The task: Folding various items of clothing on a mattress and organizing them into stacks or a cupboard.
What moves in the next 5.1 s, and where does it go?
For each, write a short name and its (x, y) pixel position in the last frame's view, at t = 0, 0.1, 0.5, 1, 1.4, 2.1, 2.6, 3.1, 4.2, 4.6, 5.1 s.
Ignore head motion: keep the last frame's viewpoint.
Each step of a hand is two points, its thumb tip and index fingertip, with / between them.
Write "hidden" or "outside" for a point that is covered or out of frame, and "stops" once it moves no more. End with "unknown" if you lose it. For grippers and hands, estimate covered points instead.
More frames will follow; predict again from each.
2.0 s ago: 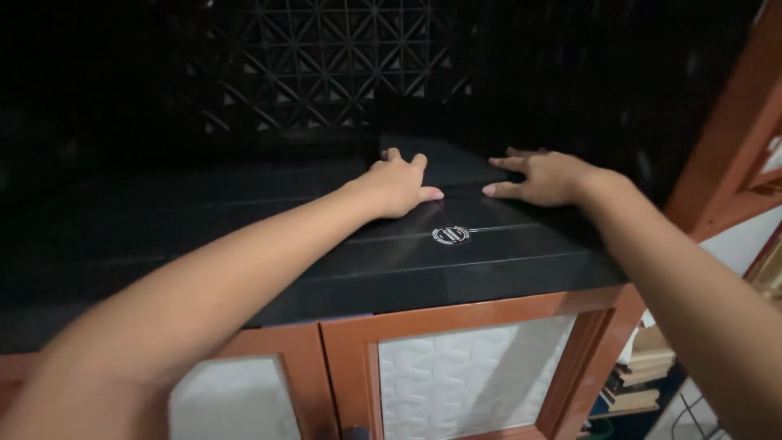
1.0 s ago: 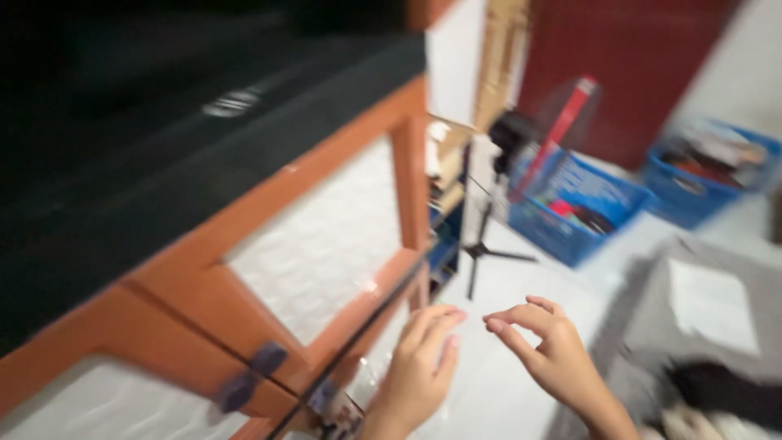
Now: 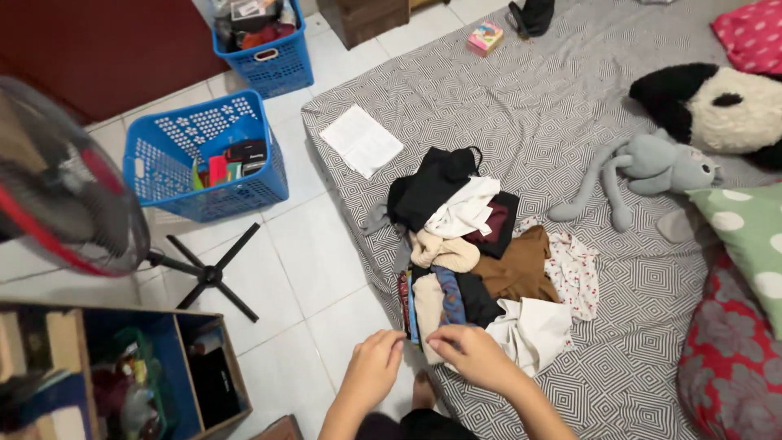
black padded top: (437, 181) (437, 181) (437, 181) (406, 166) (429, 172) (490, 253) (519, 299) (552, 305) (583, 337) (599, 303) (608, 248)
left hand: (400, 345)/(404, 339) (393, 331)/(397, 327) (352, 242)/(355, 241) (386, 199)/(377, 185) (399, 206)/(406, 196) (465, 244)/(475, 261) (502, 290)/(501, 285) (507, 314)/(502, 309) (539, 354)/(545, 308) (577, 299)/(570, 285) (450, 356)/(452, 351)
right hand: (433, 345)/(432, 342) (428, 329)/(428, 328) (394, 240)/(393, 239) (397, 196)/(408, 199) (420, 204)/(421, 202) (496, 292)/(505, 286) (546, 334)/(586, 335) (534, 338)/(547, 324) (589, 295)/(590, 296) (523, 351)/(535, 329) (563, 276)/(587, 272)

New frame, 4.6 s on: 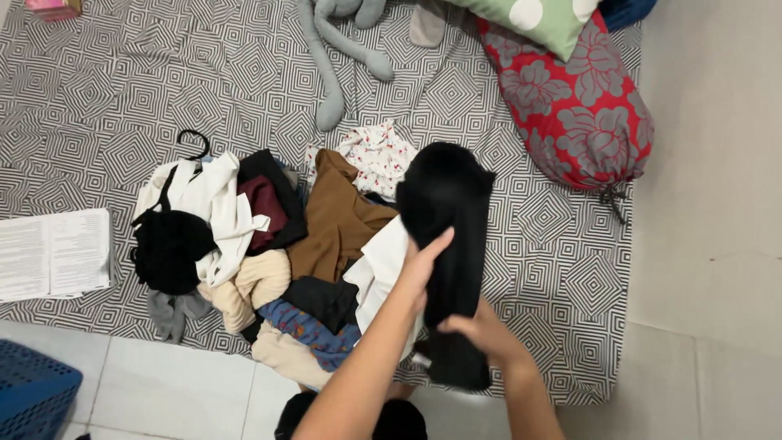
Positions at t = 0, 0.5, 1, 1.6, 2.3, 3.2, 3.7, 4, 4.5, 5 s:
black padded top: (452, 251) (452, 151) (488, 145) stops
white zippered blouse: (381, 279) (381, 279) (396, 269) (382, 287) (401, 318) outside (700, 348) (577, 305) (491, 239) (484, 243)
left hand: (449, 237)/(441, 218) (412, 355)/(413, 344) (391, 328)/(396, 319) (365, 302)/(358, 284) (310, 224)/(312, 212) (737, 153)/(712, 128) (545, 361)/(519, 340) (443, 351)/(434, 342) (454, 370)/(465, 355) (439, 364)/(444, 357)
right hand: (445, 327)/(445, 286) (445, 194)/(462, 170) (423, 218)/(424, 210) (420, 252)/(421, 248) (566, 271)/(570, 257) outside (759, 183)/outside (491, 251)/(493, 238) (555, 340)/(553, 321) (579, 340)/(571, 328)

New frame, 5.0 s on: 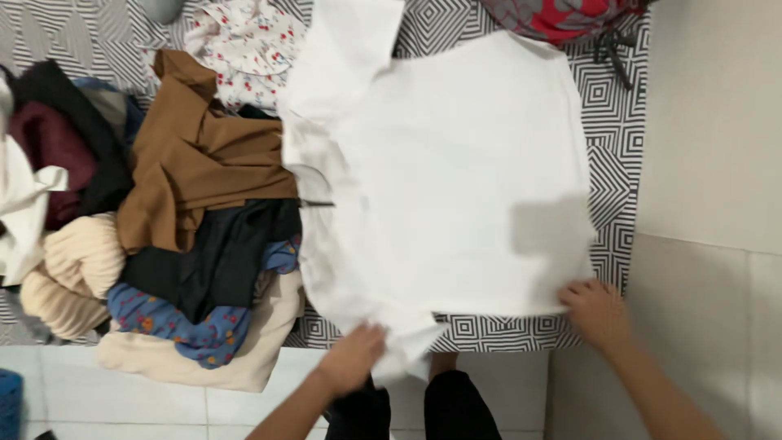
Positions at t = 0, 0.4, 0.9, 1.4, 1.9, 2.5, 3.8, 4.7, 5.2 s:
white zippered blouse: (440, 183) (445, 197) (430, 166) (433, 165) (440, 177) (425, 155) (448, 195) (442, 224) (437, 221)
left hand: (371, 359)/(380, 347) (345, 282)/(355, 283) (310, 279)/(312, 281) (312, 263)/(304, 261) (357, 253)/(367, 252) (318, 211)/(339, 207) (353, 67)/(321, 51) (335, 277)/(352, 258) (310, 153)/(299, 155)
right hand: (571, 313)/(561, 296) (587, 253)/(590, 251) (562, 216)/(562, 218) (557, 245)/(566, 245) (357, 230)/(371, 198) (385, 227)/(379, 223) (533, 90)/(518, 56) (542, 228)/(533, 210) (559, 163)/(568, 150)

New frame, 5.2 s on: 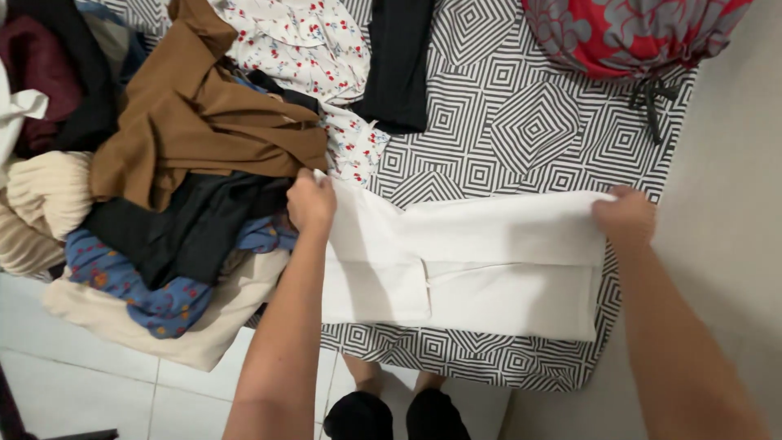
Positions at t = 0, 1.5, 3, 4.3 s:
white zippered blouse: (458, 263) (480, 246) (486, 240) (470, 242)
left hand: (326, 179)/(314, 179) (361, 197)/(353, 200) (361, 235)/(373, 201) (412, 244)/(399, 205)
right hand: (600, 210)/(611, 195) (400, 266)/(397, 259) (430, 258)/(422, 240) (551, 220)/(583, 211)

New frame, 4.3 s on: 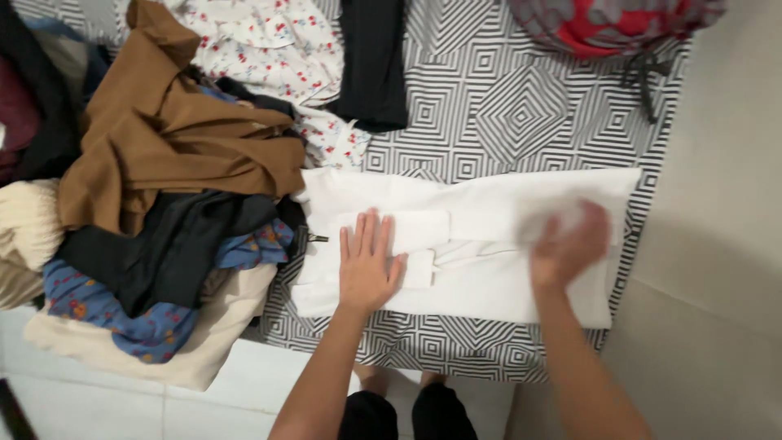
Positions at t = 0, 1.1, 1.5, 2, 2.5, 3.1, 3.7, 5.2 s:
white zippered blouse: (464, 248) (454, 248) (401, 270) (382, 252) (365, 260) (369, 259) (369, 247) (373, 256)
left hand: (402, 256)/(385, 217) (328, 199)/(325, 174) (364, 271)/(388, 257) (328, 235)/(325, 218) (326, 282)/(309, 257) (385, 286)/(367, 237) (370, 263)/(358, 225) (349, 263)/(340, 265)
right hand: (551, 215)/(585, 202) (601, 233)/(581, 228) (416, 265)/(429, 239) (366, 243)/(349, 221) (426, 195)/(402, 178) (439, 200)/(468, 185) (441, 259)/(461, 238) (412, 263)/(413, 237)

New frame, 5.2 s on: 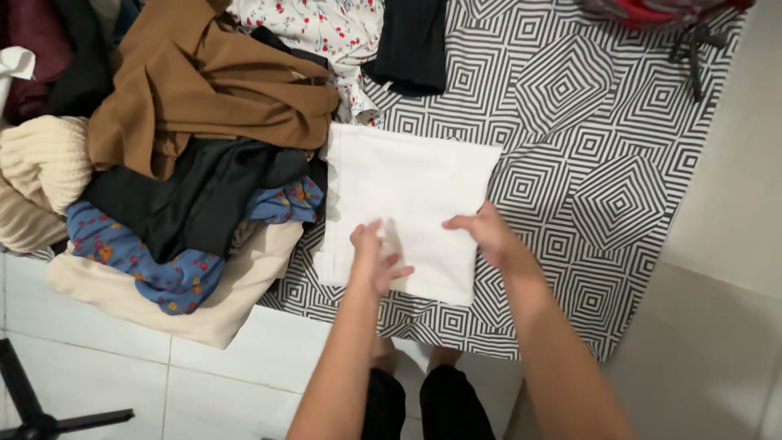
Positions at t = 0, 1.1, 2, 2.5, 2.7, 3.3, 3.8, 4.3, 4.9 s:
white zippered blouse: (409, 211) (629, 157) (701, 265) stops
blue floral garment: (156, 269) (156, 269) (156, 269) (156, 269) (156, 269) outside outside outside hidden
black satin garment: (189, 196) (189, 196) (189, 196) (189, 196) (189, 196) (101, 373) (140, 389) outside outside
black folded rectangular garment: (81, 61) (81, 61) (81, 61) (81, 61) (81, 61) (81, 61) (81, 61) (81, 61) (134, 149)
crumpled white garment: (12, 67) (12, 67) (12, 67) (12, 67) (12, 67) (12, 67) (12, 67) (12, 67) outside
left hand: (379, 221)/(366, 226) (514, 225)/(504, 206) outside outside outside (169, 402)/(159, 384) (133, 413)/(140, 396) outside (17, 227)/outside
right hand: (445, 225)/(445, 202) (610, 266)/(601, 206) outside outside (176, 418)/(182, 375) outside/(77, 365) (175, 324)/(174, 301) (79, 307)/(86, 296) (145, 187)/(183, 139)

